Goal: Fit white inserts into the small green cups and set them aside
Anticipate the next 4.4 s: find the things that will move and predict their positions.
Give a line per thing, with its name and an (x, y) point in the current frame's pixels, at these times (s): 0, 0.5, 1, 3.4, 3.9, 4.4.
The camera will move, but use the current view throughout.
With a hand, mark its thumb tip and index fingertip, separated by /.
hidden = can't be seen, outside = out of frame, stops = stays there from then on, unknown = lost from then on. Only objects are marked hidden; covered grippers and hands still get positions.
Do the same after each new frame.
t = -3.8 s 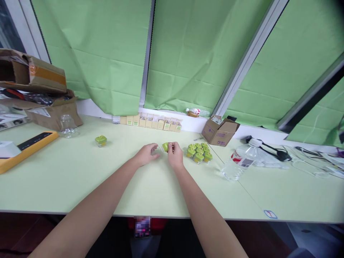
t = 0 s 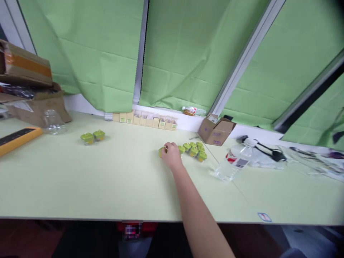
small green cup: (162, 152) (162, 149) (161, 150) (151, 150) stops

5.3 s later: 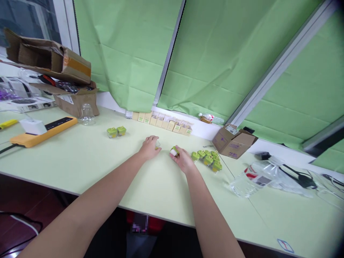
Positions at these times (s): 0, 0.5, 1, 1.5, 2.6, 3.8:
small green cup: (175, 150) (174, 149) (173, 151) (171, 151) (170, 150) (167, 152)
left hand: (161, 148)/(161, 139) (170, 152)/(176, 147) (169, 156)/(179, 150) (169, 154)/(177, 149) (173, 152)/(175, 149) (170, 145)/(169, 150)
right hand: (176, 146)/(178, 148) (171, 149)/(171, 150) (169, 152)/(169, 153) (170, 152)/(169, 154) (177, 154)/(175, 157) (173, 154)/(172, 148)

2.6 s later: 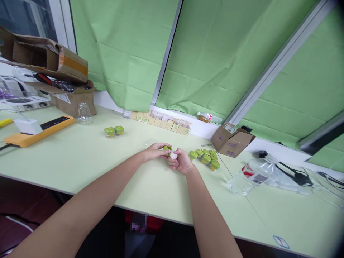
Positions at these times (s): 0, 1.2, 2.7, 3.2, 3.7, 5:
small white insert: (174, 156) (173, 151) (169, 146) hidden hidden hidden
left hand: (171, 151)/(173, 147) (168, 143)/(167, 149) (171, 146)/(172, 148) (170, 145)/(170, 148) (170, 144)/(171, 148) (168, 141)/(169, 147)
right hand: (174, 152)/(173, 155) (171, 153)/(170, 147) (168, 149)/(166, 149) stops

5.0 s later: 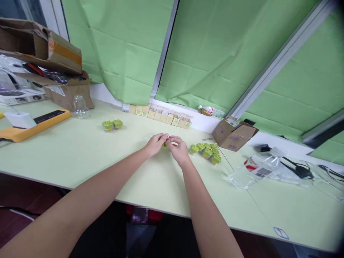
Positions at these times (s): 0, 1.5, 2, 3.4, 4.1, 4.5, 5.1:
small green cup: (165, 144) (163, 144) hidden (168, 139) stops
right hand: (166, 142)/(166, 143) (167, 142)/(166, 142) (168, 142)/(166, 146) (169, 140)/(168, 137) (171, 138)/(171, 138) stops

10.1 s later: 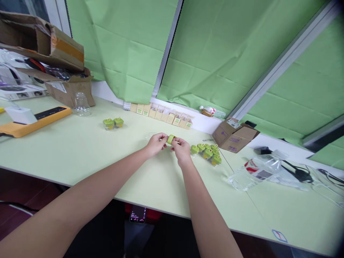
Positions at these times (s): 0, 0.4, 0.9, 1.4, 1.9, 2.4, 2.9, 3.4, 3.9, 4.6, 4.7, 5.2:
left hand: (170, 137)/(169, 140) (169, 136)/(169, 139) (170, 137)/(169, 140) (169, 138)/(171, 138) (170, 136)/(173, 138) (173, 134)/(175, 139) (167, 131)/(170, 136) (168, 132)/(169, 137) (167, 131)/(169, 136) (166, 131)/(168, 137) (166, 131)/(168, 136) (168, 132)/(171, 137)

